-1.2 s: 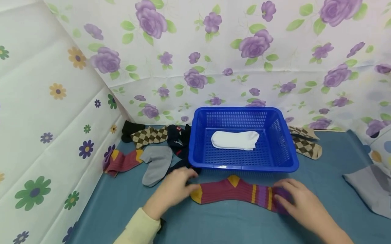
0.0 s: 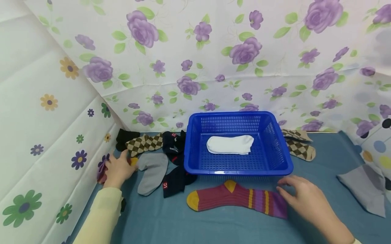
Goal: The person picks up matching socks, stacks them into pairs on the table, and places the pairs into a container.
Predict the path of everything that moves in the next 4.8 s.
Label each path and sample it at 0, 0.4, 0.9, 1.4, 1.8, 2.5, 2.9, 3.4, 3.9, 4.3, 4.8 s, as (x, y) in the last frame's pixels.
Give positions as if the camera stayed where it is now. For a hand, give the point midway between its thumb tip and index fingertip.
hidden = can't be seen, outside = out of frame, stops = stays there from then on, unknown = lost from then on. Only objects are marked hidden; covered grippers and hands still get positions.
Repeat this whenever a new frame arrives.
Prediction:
maroon sock with yellow and purple stripes: (104, 169) (107, 172) (127, 179) (180, 179) (231, 191) (243, 174) (233, 184) (234, 182) (241, 170) (245, 173) (242, 179)
left hand: (132, 156) (132, 169) (125, 161) (170, 151) (225, 164) (247, 170) (237, 162) (227, 158) (208, 159) (204, 164) (201, 179)
right hand: (273, 187) (271, 191) (270, 192) (257, 193) (232, 185) (232, 180) (237, 173) (228, 183) (245, 177) (254, 178) (254, 181)

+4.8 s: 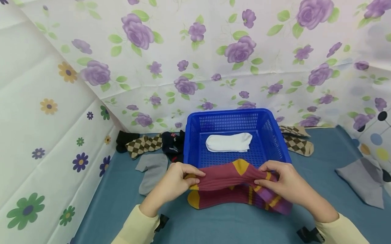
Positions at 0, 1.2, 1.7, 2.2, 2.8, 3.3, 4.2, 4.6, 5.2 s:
maroon sock with yellow and purple stripes: (237, 175) (230, 193) (226, 194) (230, 193) (232, 193) stops
left hand: (200, 177) (200, 192) (197, 192) (197, 191) (197, 198) (194, 197) (196, 195) stops
right hand: (252, 177) (234, 184) (227, 182) (236, 184) (257, 204) (258, 201) (261, 197) (262, 197) (265, 194)

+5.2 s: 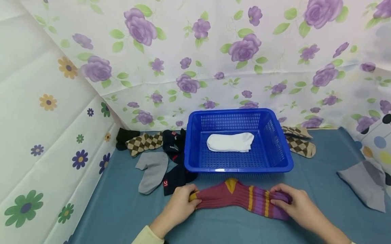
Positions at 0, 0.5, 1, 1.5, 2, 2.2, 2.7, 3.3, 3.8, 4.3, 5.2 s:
maroon sock with yellow and purple stripes: (235, 195) (235, 194) (235, 201) (237, 197) (239, 164) (238, 149) (234, 137) (233, 142) stops
left hand: (199, 196) (202, 193) (201, 200) (199, 195) (197, 158) (199, 145) (201, 132) (199, 135) (201, 133) (204, 144) (207, 144)
right hand: (266, 195) (264, 194) (267, 201) (279, 199) (281, 167) (272, 149) (257, 131) (255, 135) (255, 136) (255, 148) (253, 149)

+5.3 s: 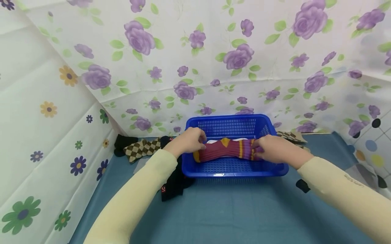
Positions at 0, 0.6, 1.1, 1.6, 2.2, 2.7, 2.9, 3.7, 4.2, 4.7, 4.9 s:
beige and brown argyle sock: (293, 138) (293, 138) (293, 138) (293, 138) (293, 138) (286, 138) (284, 138) (282, 153) (242, 152) (221, 173) (220, 176)
left hand: (204, 144) (210, 167) (214, 193) (210, 194) (210, 195) (208, 196) (209, 196) (212, 194) (217, 190) (222, 183) (221, 180)
right hand: (249, 151) (245, 164) (252, 183) (277, 157) (274, 139) unknown

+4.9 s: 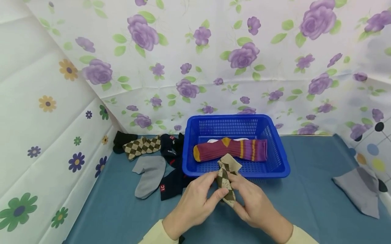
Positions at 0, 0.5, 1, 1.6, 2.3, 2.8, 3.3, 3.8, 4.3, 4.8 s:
beige and brown argyle sock: (228, 178) (224, 183) (220, 193) (228, 194) (234, 194) (234, 192) (235, 203) (233, 206) (234, 203) (235, 203)
left hand: (223, 180) (218, 191) (211, 200) (218, 194) (203, 190) (192, 182) (192, 189) (190, 196) (194, 189) (203, 197)
right hand: (225, 190) (228, 190) (215, 193) (235, 193) (245, 190) (256, 185) (259, 196) (254, 196) (258, 190) (256, 197)

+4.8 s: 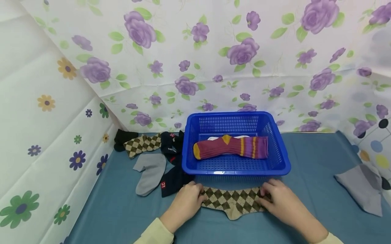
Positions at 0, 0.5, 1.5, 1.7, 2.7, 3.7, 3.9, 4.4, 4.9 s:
beige and brown argyle sock: (143, 144) (143, 144) (143, 144) (143, 144) (143, 144) (142, 145) (143, 144) (146, 134) (149, 127)
left hand: (203, 195) (202, 197) (201, 196) (202, 197) (160, 142) (155, 140) (154, 144) (145, 134) (147, 128)
right hand: (256, 195) (255, 199) (261, 199) (260, 198) (261, 172) (259, 173) (258, 175) (256, 175) (254, 176)

